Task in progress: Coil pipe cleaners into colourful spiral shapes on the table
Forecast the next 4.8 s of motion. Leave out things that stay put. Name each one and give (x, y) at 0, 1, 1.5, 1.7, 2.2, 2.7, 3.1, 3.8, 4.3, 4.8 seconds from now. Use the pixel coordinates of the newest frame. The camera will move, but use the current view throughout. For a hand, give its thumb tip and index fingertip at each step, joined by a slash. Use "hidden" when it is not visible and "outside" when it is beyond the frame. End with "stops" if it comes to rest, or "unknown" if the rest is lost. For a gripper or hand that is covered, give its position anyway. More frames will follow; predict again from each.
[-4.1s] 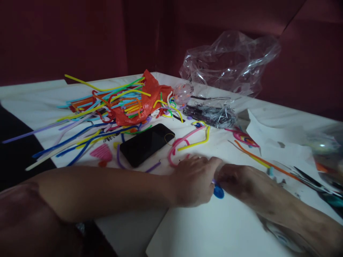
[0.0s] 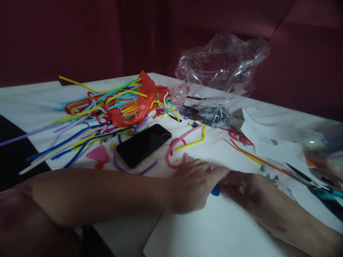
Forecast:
blue and purple pipe cleaner spiral: (215, 191) (215, 190) (212, 185) (213, 186) (214, 187) (214, 187) (213, 187) stops
left hand: (207, 185)/(228, 176) (207, 188)/(226, 178) (203, 181)/(220, 164) (205, 181)/(222, 164) (206, 179)/(222, 162) (206, 172)/(217, 167) (212, 238)/(211, 219) (214, 229)/(219, 214) (217, 241)/(214, 216) (216, 248)/(213, 217)
right hand: (220, 184)/(219, 196) (220, 187)/(215, 195) (219, 187)/(219, 195) (216, 186)/(222, 195) (214, 188)/(223, 196) (220, 190)/(224, 199) (225, 180)/(224, 187) (225, 185)/(224, 193) (223, 185)/(227, 195) (213, 177)/(207, 183)

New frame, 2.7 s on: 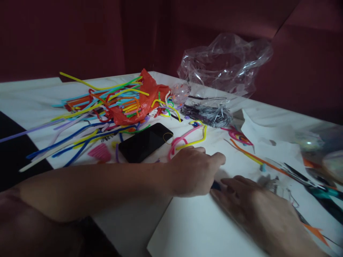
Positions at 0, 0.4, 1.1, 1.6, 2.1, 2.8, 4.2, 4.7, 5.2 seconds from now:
blue and purple pipe cleaner spiral: (215, 186) (215, 185) (215, 185) (214, 185) (214, 183) (215, 185) (211, 195) stops
white hot glue gun: (279, 191) (279, 191) (279, 191) (279, 191) (279, 191) (279, 191) hidden hidden (303, 198)
white paper sheet: (211, 226) (211, 226) (211, 226) (211, 226) (211, 226) (211, 226) (211, 226) (233, 236) (216, 236)
left hand: (208, 171)/(219, 166) (214, 235)/(213, 217) (216, 227)/(220, 212) (219, 237)/(215, 214) (218, 244)/(215, 215) (208, 173)/(210, 173) (201, 185)/(205, 181) (201, 216)/(197, 186) (203, 197)/(208, 185)
right hand: (222, 188)/(225, 197) (227, 179)/(225, 186) (226, 184)/(225, 191) (223, 184)/(228, 193) (214, 176)/(208, 182) (224, 185)/(226, 195) unknown

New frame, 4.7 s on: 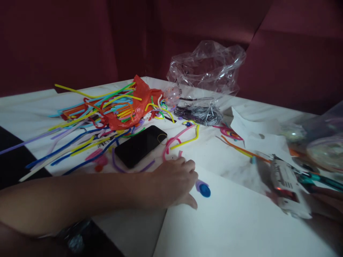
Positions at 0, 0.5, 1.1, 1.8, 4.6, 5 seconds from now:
white paper sheet: (225, 225) (208, 225) (201, 228) stops
left hand: (195, 209)/(191, 182) (196, 191)/(201, 180) (200, 188)/(205, 186) (201, 189)/(205, 187) (200, 188)/(195, 187) (200, 187)/(197, 186)

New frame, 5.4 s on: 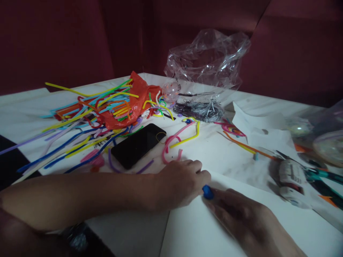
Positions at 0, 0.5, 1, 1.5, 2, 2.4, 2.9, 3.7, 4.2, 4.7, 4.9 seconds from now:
left hand: (201, 188)/(200, 183) (199, 186)/(196, 189) (195, 184)/(197, 190) (203, 181)/(204, 185) (203, 180)/(202, 184) (205, 183)/(205, 183) (202, 183)/(199, 185) (195, 211)/(201, 188) (195, 220)/(201, 195) (195, 230)/(202, 198) (196, 229)/(202, 200)
right hand: (215, 203)/(208, 204) (206, 197)/(210, 194) (210, 193)/(210, 194) (212, 196)/(212, 194) (210, 195)/(213, 196) (210, 195)/(214, 197) (213, 194)/(212, 197) (212, 194)/(211, 197) (226, 197)/(220, 203) (217, 199)/(209, 195) (217, 198)/(206, 195)

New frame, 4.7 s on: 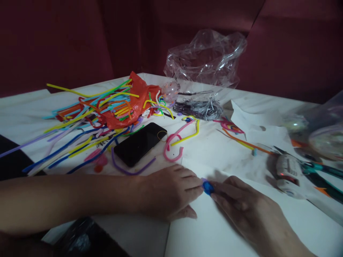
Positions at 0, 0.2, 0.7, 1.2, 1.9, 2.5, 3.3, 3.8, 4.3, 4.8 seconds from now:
left hand: (198, 222)/(203, 192) (199, 221)/(204, 195) (198, 218)/(207, 192) (198, 219)/(206, 194) (200, 226)/(208, 187) (200, 225)/(206, 188) (201, 232)/(207, 189) (203, 231)/(205, 199) (202, 185)/(200, 185) (205, 186)/(198, 184)
right hand: (218, 192)/(210, 189) (218, 192)/(207, 189) (224, 193)/(211, 186) (217, 195)/(208, 193) (220, 194)/(212, 194) (218, 193)/(209, 192) (218, 199)/(206, 184) (206, 215)/(206, 182) (208, 214)/(205, 184) (209, 215)/(206, 184)

